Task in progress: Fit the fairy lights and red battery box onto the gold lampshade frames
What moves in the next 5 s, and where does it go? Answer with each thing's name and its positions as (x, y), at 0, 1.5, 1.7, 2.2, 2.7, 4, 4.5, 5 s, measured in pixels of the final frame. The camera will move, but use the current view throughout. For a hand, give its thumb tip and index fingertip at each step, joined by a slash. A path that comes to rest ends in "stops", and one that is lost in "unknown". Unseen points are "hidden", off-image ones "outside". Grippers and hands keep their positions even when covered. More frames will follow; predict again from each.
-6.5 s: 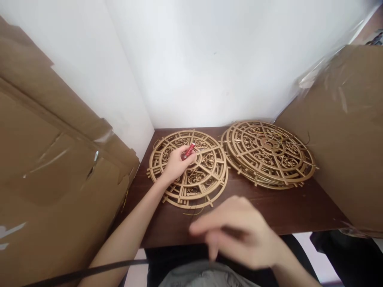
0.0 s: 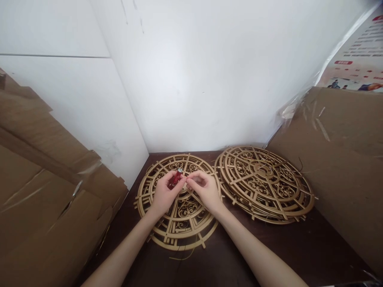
small red lighter with metal tip: (175, 179) (176, 175) (175, 175) (175, 171) (175, 174) (172, 173) (173, 174) (175, 175)
left hand: (186, 180)/(185, 181) (185, 178)/(184, 177) (185, 177)/(183, 176) (177, 171)/(183, 172) (185, 176)/(183, 170) (184, 176)/(180, 169) (184, 177)/(181, 168) (188, 180)/(184, 171)
right hand: (186, 180)/(188, 180) (187, 181)/(185, 183) (186, 182)/(185, 182) (193, 175)/(193, 172) (190, 179)/(191, 177) (190, 176)/(187, 176) (186, 182)/(182, 181) (185, 184)/(183, 189)

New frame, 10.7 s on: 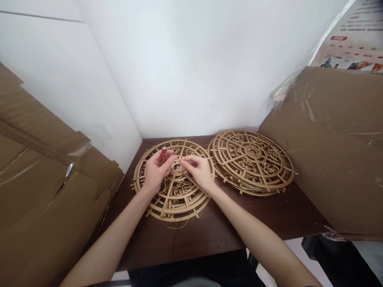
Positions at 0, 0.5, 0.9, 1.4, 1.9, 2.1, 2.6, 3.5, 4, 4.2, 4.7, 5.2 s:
small red lighter with metal tip: (164, 155) (163, 157) (163, 156) (163, 157) (163, 157) (166, 157) (164, 158) (167, 159) (169, 159) (169, 159) (155, 154) (163, 156)
right hand: (180, 162)/(179, 163) (180, 162)/(178, 163) (180, 162)/(178, 166) (187, 155)/(181, 154) (186, 157)/(183, 159) (185, 158)/(182, 160) (181, 162)/(180, 166) (182, 161)/(180, 162) (179, 166)/(177, 167) (179, 166)/(176, 166) (188, 157)/(190, 147) (179, 165)/(183, 152)

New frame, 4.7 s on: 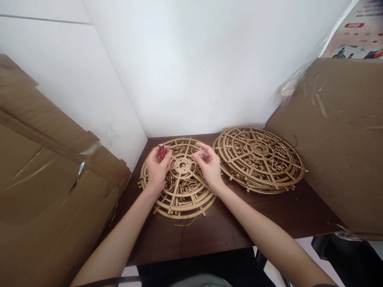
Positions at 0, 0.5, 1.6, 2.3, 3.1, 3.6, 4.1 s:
small red lighter with metal tip: (162, 152) (169, 154) (174, 157) (181, 157) (184, 158) stops
left hand: (174, 152)/(170, 149) (180, 156)/(177, 151) (185, 161)/(183, 156) (183, 157)/(187, 155) (189, 163)/(188, 154) (190, 163)/(187, 156) (190, 163)/(186, 157)
right hand: (194, 155)/(196, 144) (185, 163)/(189, 150) (186, 163)/(184, 160) (190, 157)/(190, 158) stops

